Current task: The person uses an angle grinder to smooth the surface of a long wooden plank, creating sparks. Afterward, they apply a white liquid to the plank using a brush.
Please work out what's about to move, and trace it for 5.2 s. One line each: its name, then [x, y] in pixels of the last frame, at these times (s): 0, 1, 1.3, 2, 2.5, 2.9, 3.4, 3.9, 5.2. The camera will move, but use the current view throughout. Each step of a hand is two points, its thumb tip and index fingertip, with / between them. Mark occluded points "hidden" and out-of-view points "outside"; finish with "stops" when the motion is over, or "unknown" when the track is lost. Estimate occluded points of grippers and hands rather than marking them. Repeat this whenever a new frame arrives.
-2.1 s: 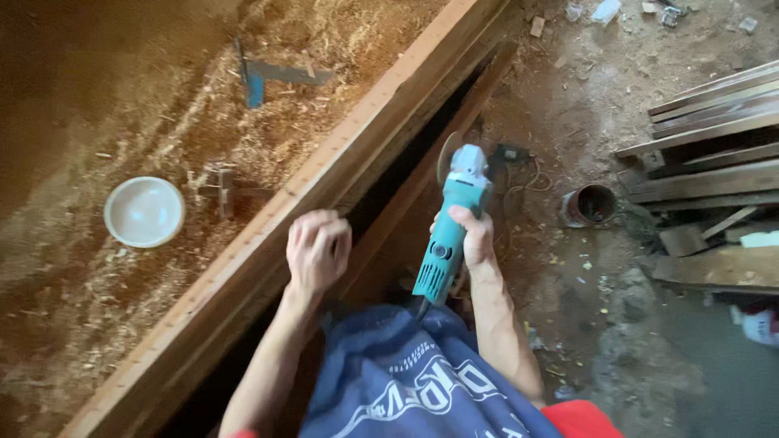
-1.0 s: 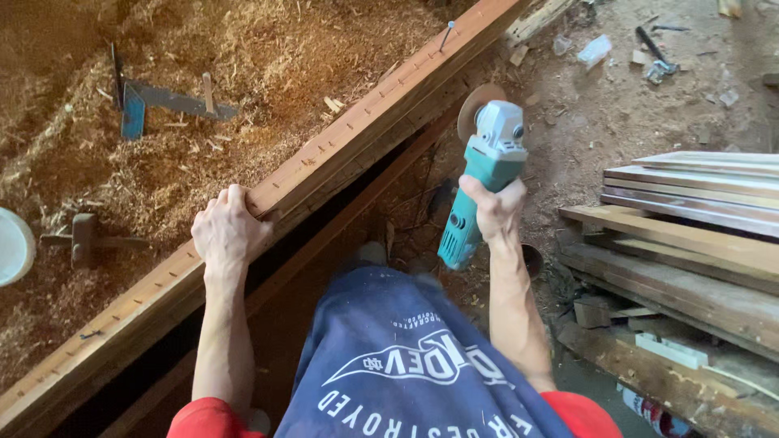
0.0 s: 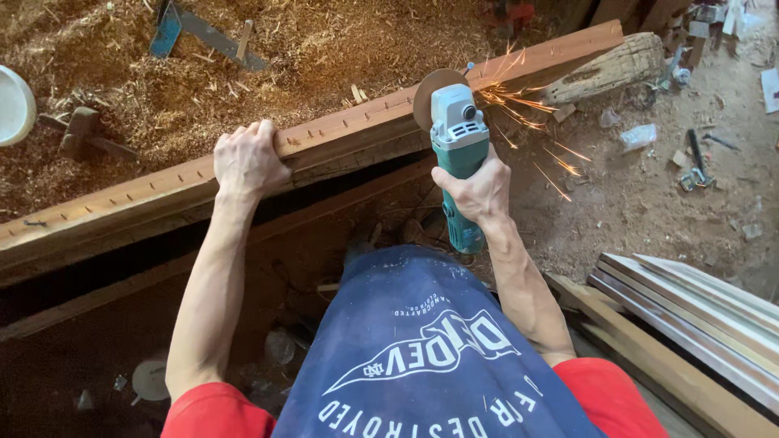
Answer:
teal angle grinder: [459, 156] [467, 141] [471, 147] [481, 149] [503, 144] [500, 143] [485, 144] [517, 150] [472, 154]
right hand: [435, 169]/[462, 142] [452, 163]/[470, 128] [458, 168]/[474, 137] [467, 170]/[480, 139] [486, 159]/[502, 135] [481, 157]/[501, 135] [468, 157]/[492, 133] [492, 155]/[514, 139] [455, 172]/[479, 144]

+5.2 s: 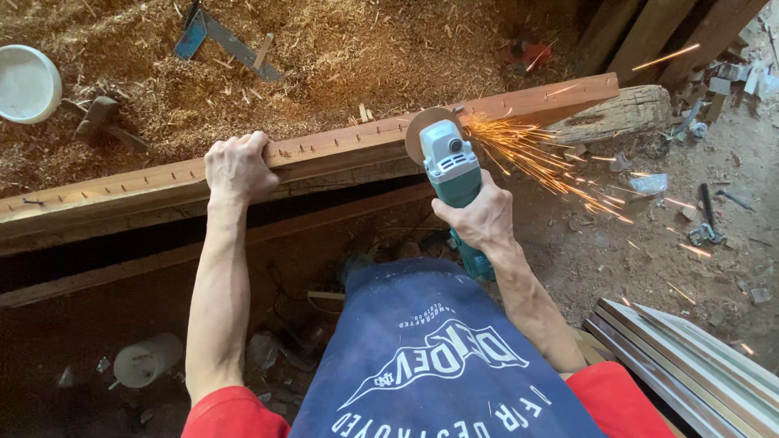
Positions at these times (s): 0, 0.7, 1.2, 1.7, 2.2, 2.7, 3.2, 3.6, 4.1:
teal angle grinder: [454, 185] [458, 181] [462, 184] [514, 183] [483, 180] [482, 178] [537, 201] [541, 227] [550, 240]
left hand: [257, 157]/[259, 158] [263, 155]/[263, 155] [265, 156]/[262, 158] [260, 158]/[260, 157] [261, 156]/[260, 156] [262, 156]/[262, 153] [268, 155]/[264, 153] [398, 141]/[384, 111] [439, 111]/[441, 105]
right hand: [435, 200]/[464, 176] [439, 199]/[464, 172] [444, 203]/[467, 173] [492, 186]/[517, 168] [460, 189]/[487, 169] [460, 190]/[486, 172] [528, 201]/[527, 187] [538, 222]/[536, 214] [552, 231]/[543, 228]

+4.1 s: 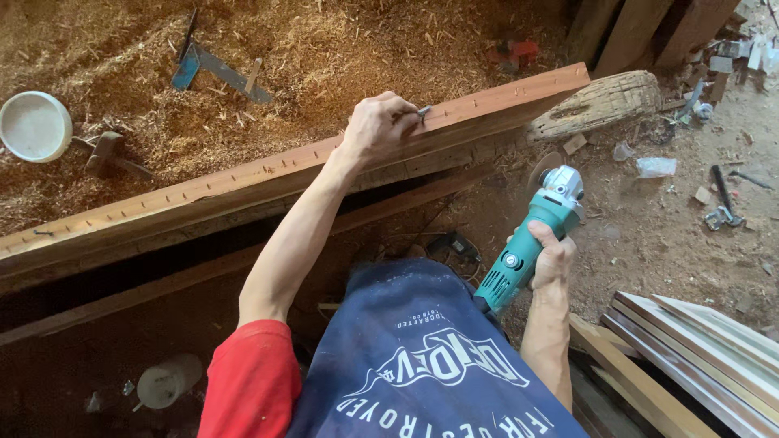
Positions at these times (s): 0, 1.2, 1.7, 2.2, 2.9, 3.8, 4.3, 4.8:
teal angle grinder: [536, 234] [501, 195] [481, 193] [386, 206] [167, 255] [92, 230] [113, 240] [132, 270]
left hand: [414, 117]/[415, 110] [309, 146]/[300, 140] [453, 288]/[451, 242] [400, 297]/[389, 259] [257, 311]/[241, 281] [247, 324]/[243, 319] [239, 320]/[224, 300] [243, 305]/[227, 290]
right hand: [535, 224]/[529, 223] [499, 197]/[489, 183] [486, 189]/[467, 164] [378, 211]/[365, 191] [125, 269]/[144, 257] [32, 217]/[80, 236] [74, 238]/[101, 240] [101, 277]/[111, 273]

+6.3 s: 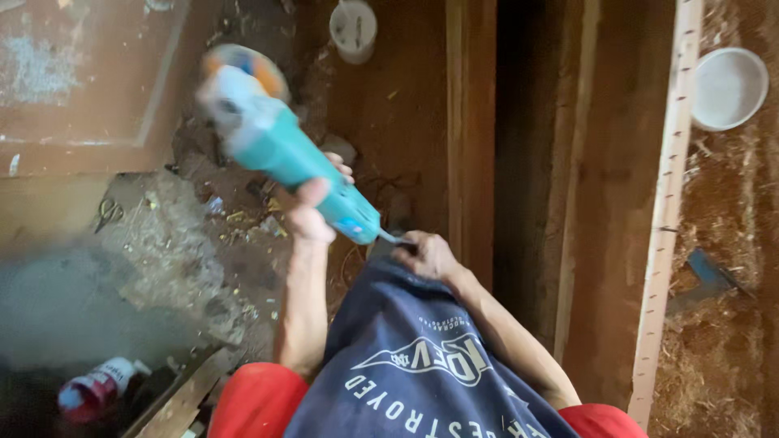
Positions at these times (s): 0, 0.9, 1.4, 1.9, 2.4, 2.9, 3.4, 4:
teal angle grinder: [286, 148] [256, 380] [278, 405] [263, 274] [174, 314] [257, 243] [351, 290] [332, 315]
white power strip: [375, 240] [375, 240] [375, 240] [375, 240] [346, 263] [374, 269] [339, 311] [327, 320]
left hand: [321, 184]/[320, 156] [277, 397]/[268, 354] outside/[304, 373] [248, 300]/[282, 283] [121, 356]/[189, 338] [255, 280]/[263, 252] [348, 314]/[347, 281] [322, 341]/[338, 302]
right hand: [399, 255]/[401, 243] [466, 394]/[460, 375] [368, 423]/[374, 370] [220, 389]/[227, 351] [319, 278]/[313, 275] [329, 356]/[323, 354] [318, 405]/[311, 407] outside

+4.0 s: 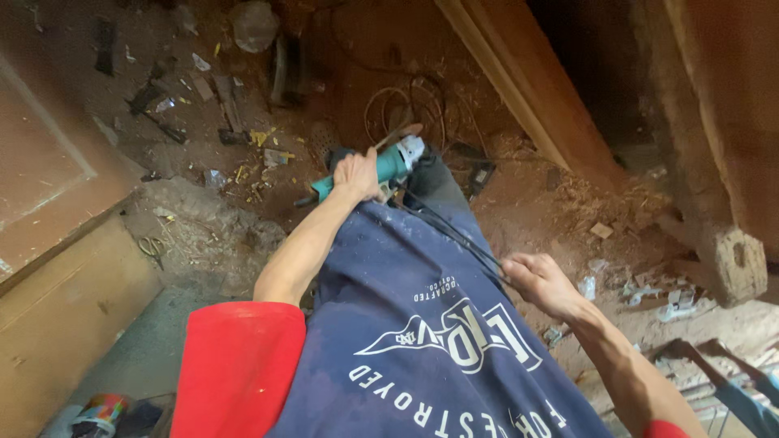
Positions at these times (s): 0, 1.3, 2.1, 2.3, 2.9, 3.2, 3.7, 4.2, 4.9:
teal angle grinder: [371, 170] [7, 293] [22, 275] [17, 288] [191, 193] [224, 194] outside [229, 185] [187, 120]
white power strip: [387, 192] [360, 68] stops
left hand: [381, 200]/[367, 155] [58, 300]/[23, 238] [76, 288]/[31, 283] [60, 289]/[16, 281] [209, 220]/[193, 202] [223, 235]/[221, 200] [18, 153]/[14, 157] [204, 219]/[205, 213] [195, 128]/[187, 116]
right hand: [505, 263]/[505, 279] [255, 236]/[251, 224] [169, 137]/[155, 139] outside [123, 76]/[161, 60] outside [210, 104]/[216, 94] [140, 78]/[136, 71] [227, 94]/[226, 86]

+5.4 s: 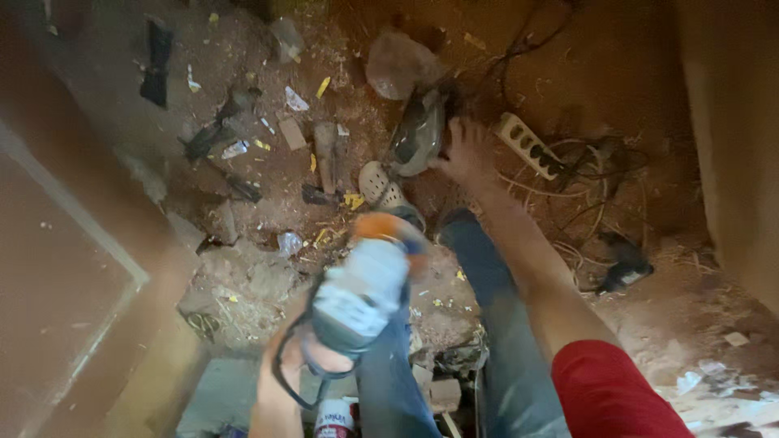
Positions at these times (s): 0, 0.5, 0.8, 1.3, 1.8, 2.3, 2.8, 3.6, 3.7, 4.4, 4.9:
teal angle grinder: [357, 298] [202, 344] [278, 319] [324, 283] outside outside outside outside outside [212, 402] [205, 414]
dark circular saw: [421, 130] [433, 142] [537, 203] [548, 237] [579, 415] hidden hidden hidden hidden hidden hidden
left hand: [334, 276]/[316, 239] [306, 170]/[275, 126] [291, 241]/[270, 190] [350, 306]/[339, 265] outside/[448, 412] outside outside [298, 437]/outside [316, 428]/[301, 422] [334, 393]/[333, 366] [337, 418]/[358, 391]
right hand: [431, 162]/[454, 118] [449, 197]/[449, 188] [497, 220]/[517, 191] [494, 160]/[516, 130] [421, 310]/[413, 278] outside outside outside outside [227, 360]/[218, 347] [311, 381]/[329, 366]

